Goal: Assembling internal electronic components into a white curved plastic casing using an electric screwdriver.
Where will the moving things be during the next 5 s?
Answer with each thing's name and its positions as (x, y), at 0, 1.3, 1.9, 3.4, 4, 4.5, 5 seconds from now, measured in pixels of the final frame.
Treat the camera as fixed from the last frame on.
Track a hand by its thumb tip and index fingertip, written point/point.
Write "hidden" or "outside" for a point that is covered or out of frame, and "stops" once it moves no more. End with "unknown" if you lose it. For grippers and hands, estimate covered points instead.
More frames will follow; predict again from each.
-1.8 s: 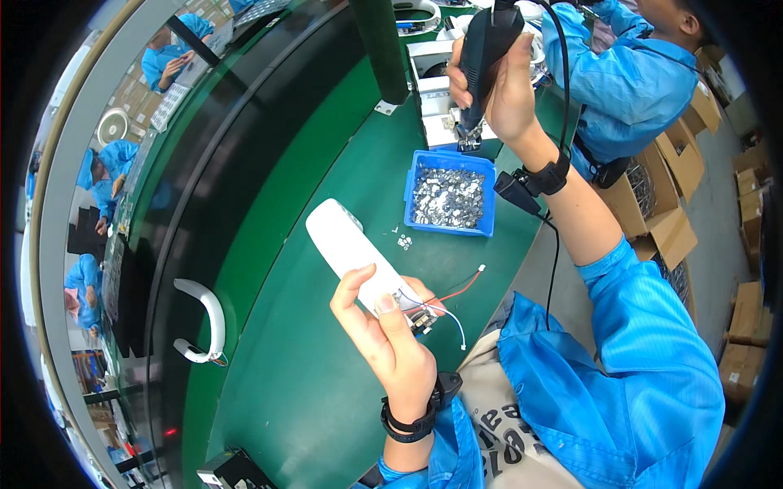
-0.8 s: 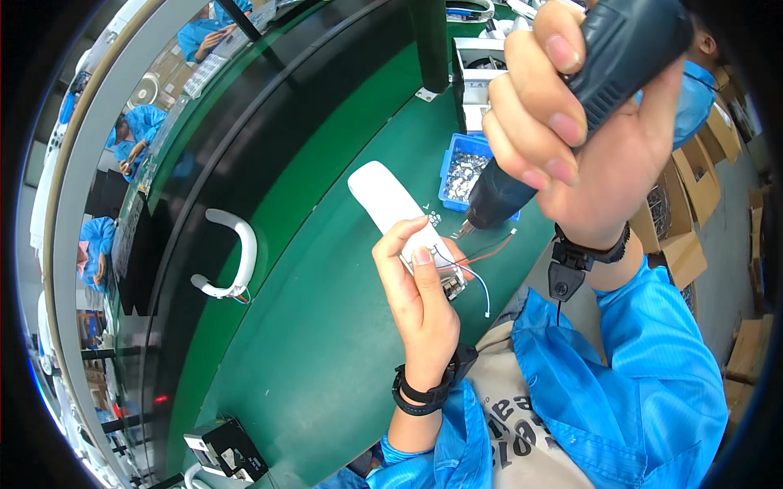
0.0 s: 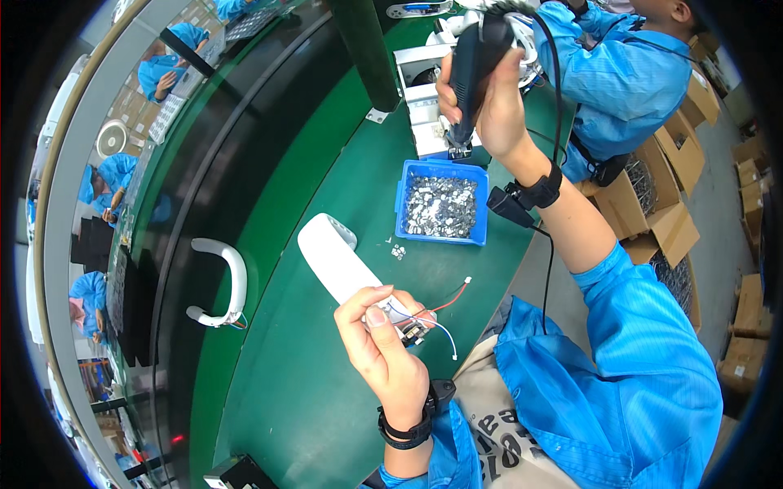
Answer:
black electric screwdriver: (471, 73) (454, 94) (460, 106) outside outside outside outside
white curved plastic casing: (349, 271) (328, 314) (317, 328) (292, 361) (286, 361) (278, 366) (277, 377)
left hand: (375, 307)/(383, 290) (354, 345)/(357, 323) (342, 359)/(345, 338) (318, 389)/(324, 367) (313, 391)/(319, 371) (306, 395)/(311, 376) (302, 405)/(307, 385)
right hand: (523, 46)/(441, 77) (513, 61)/(423, 97) (539, 79)/(423, 108) outside outside outside outside/(247, 488)

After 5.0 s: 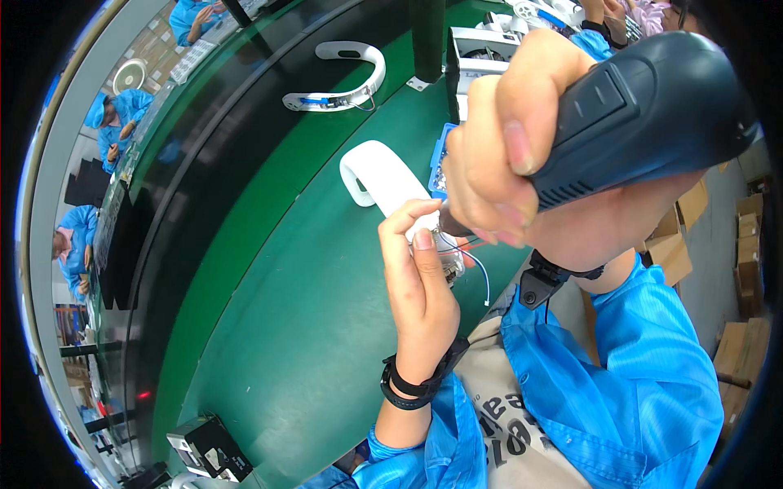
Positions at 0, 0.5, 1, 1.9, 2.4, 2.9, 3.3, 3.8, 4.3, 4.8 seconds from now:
black electric screwdriver: (593, 134) (623, 135) (474, 96) (402, 79) (394, 82) (388, 86) (422, 82) (431, 71) (420, 70) (419, 73)
white curved plastic casing: (395, 192) (397, 201) (395, 187) (428, 193) (421, 196) (419, 199) (407, 192) (413, 183) stops
left hand: (424, 233)/(433, 206) (419, 236)/(426, 206) (383, 179)/(389, 143) (409, 152)/(420, 122) (400, 154)/(415, 125) (398, 158)/(417, 131) (387, 157)/(405, 132) (398, 158)/(408, 120) (394, 174)/(402, 124) (394, 175)/(411, 134)
right hand: (742, 147)/(539, 132) (736, 148)/(548, 161) (669, 76)/(556, 88) (624, 19)/(537, 27) (616, 12)/(528, 22) (623, 18)/(534, 27) outside/(502, 9) outside/(509, 3) outside outside/(515, 2)

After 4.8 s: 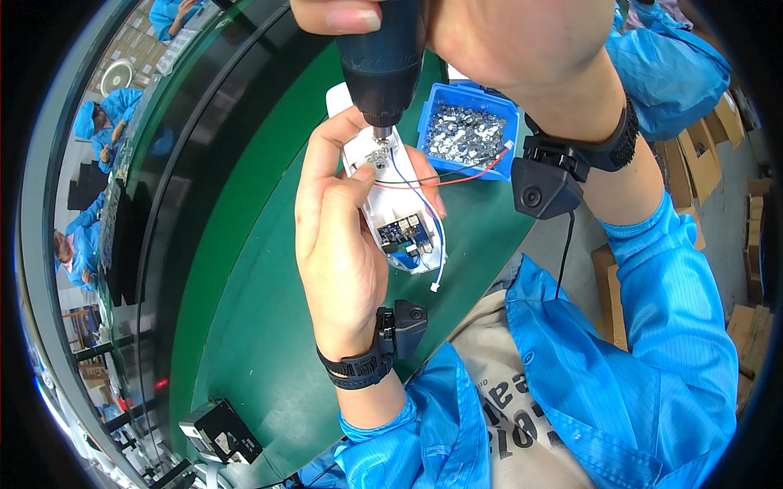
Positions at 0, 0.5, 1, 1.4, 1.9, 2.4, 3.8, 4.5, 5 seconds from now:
black electric screwdriver: (382, 51) (382, 37) (559, 11) (548, 6) (520, 15) (644, 54) (650, 122) (595, 80) (576, 44)
white curved plastic casing: (382, 169) (392, 189) (395, 173) (375, 161) (397, 141) (426, 151) (425, 130) (293, 123) (350, 54)
left hand: (360, 164)/(379, 116) (376, 182)/(391, 143) (409, 196)/(421, 165) (413, 217)/(398, 189) (438, 214)/(414, 183) (465, 198)/(459, 164) (473, 198)/(464, 155) (298, 149)/(287, 141) (409, 119)/(424, 115)

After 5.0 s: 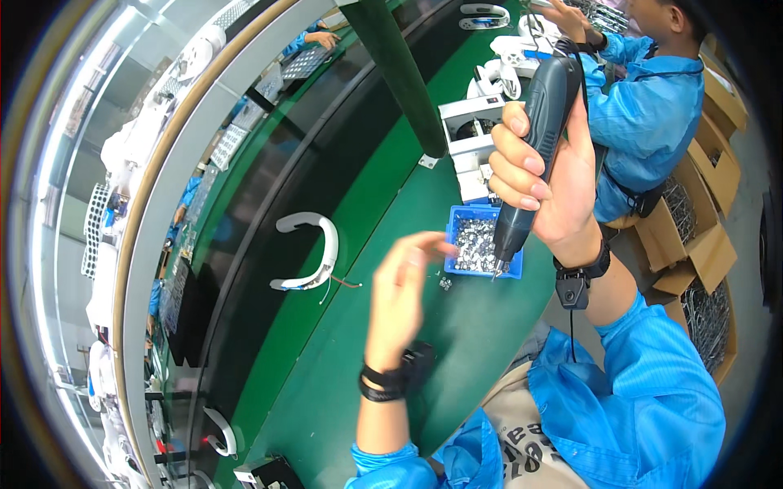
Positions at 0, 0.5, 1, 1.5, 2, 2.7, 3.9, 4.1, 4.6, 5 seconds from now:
black electric screwdriver: (536, 153) (521, 182) (554, 173) (612, 107) (604, 104) (467, 150) (389, 236) stops
blue bin of small metal parts: (481, 242) (481, 242) (481, 242) (481, 242) (481, 242) (481, 242) (410, 234) (409, 244) stops
left hand: (415, 249)/(430, 238) (496, 290)/(483, 284) (509, 299)/(504, 297) (467, 206)/(467, 210) (463, 132)/(460, 127) (361, 273)/(367, 263) (361, 404)/(365, 393) (339, 415)/(343, 406) (330, 409)/(336, 401) (337, 369)/(344, 362)
right hand: (577, 89)/(522, 128) (567, 99)/(499, 152) (571, 97)/(509, 168) (639, 88)/(564, 128) (629, 118)/(546, 156) (479, 210)/(471, 182) (428, 265)/(423, 248) (458, 278)/(453, 266) (479, 309)/(478, 311) (435, 384)/(428, 382)

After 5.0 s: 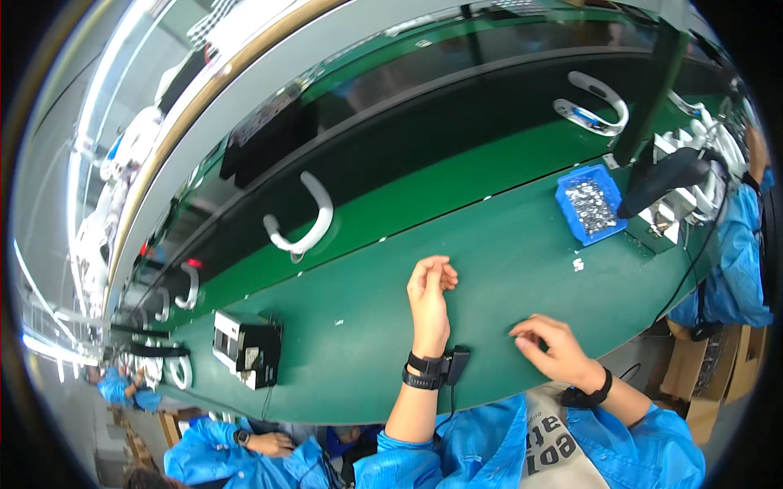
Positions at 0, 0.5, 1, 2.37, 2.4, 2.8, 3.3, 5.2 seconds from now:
white curved plastic casing: (193, 291) (193, 291) (193, 291) (193, 291) (193, 291) (193, 291) (193, 291) (383, 319)
left hand: (437, 264)/(449, 262) (463, 276)/(474, 275) (469, 284)/(477, 279) (363, 298)/(372, 290) (359, 303)/(368, 294) (363, 317)/(371, 309) (238, 274)/(243, 271) (408, 289)/(421, 277)
right hand: (524, 340)/(519, 333) (519, 346)/(517, 345) (525, 355)/(523, 353) (513, 325)/(512, 326) (513, 324)/(512, 326) (512, 318)/(511, 321) (504, 327)/(503, 329) (423, 331)/(430, 307)

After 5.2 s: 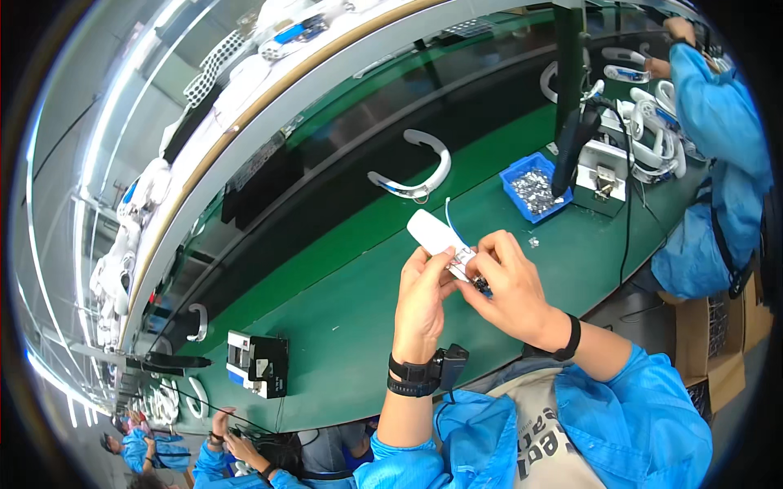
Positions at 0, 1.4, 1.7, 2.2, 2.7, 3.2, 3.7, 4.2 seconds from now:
white curved plastic casing: (440, 241) (459, 260) (466, 259) (475, 261) (475, 257) (474, 254) (476, 251) (467, 263)
small metal clip: hidden hidden hidden hidden (549, 245) (492, 286) (488, 288) hidden
left hand: (447, 247)/(456, 240) (463, 279)/(475, 272) (475, 284)/(469, 268) (479, 295)/(479, 277) (482, 304)/(483, 271) (481, 298)/(491, 270) (487, 289)/(495, 270) (470, 298)/(471, 282)
right hand: (467, 287)/(472, 258) (566, 265)/(565, 254) (538, 253)/(540, 246) (535, 254)/(540, 247) (551, 252)/(553, 244) (500, 285)/(508, 272) (495, 290)/(508, 276) (560, 151)/(567, 118)

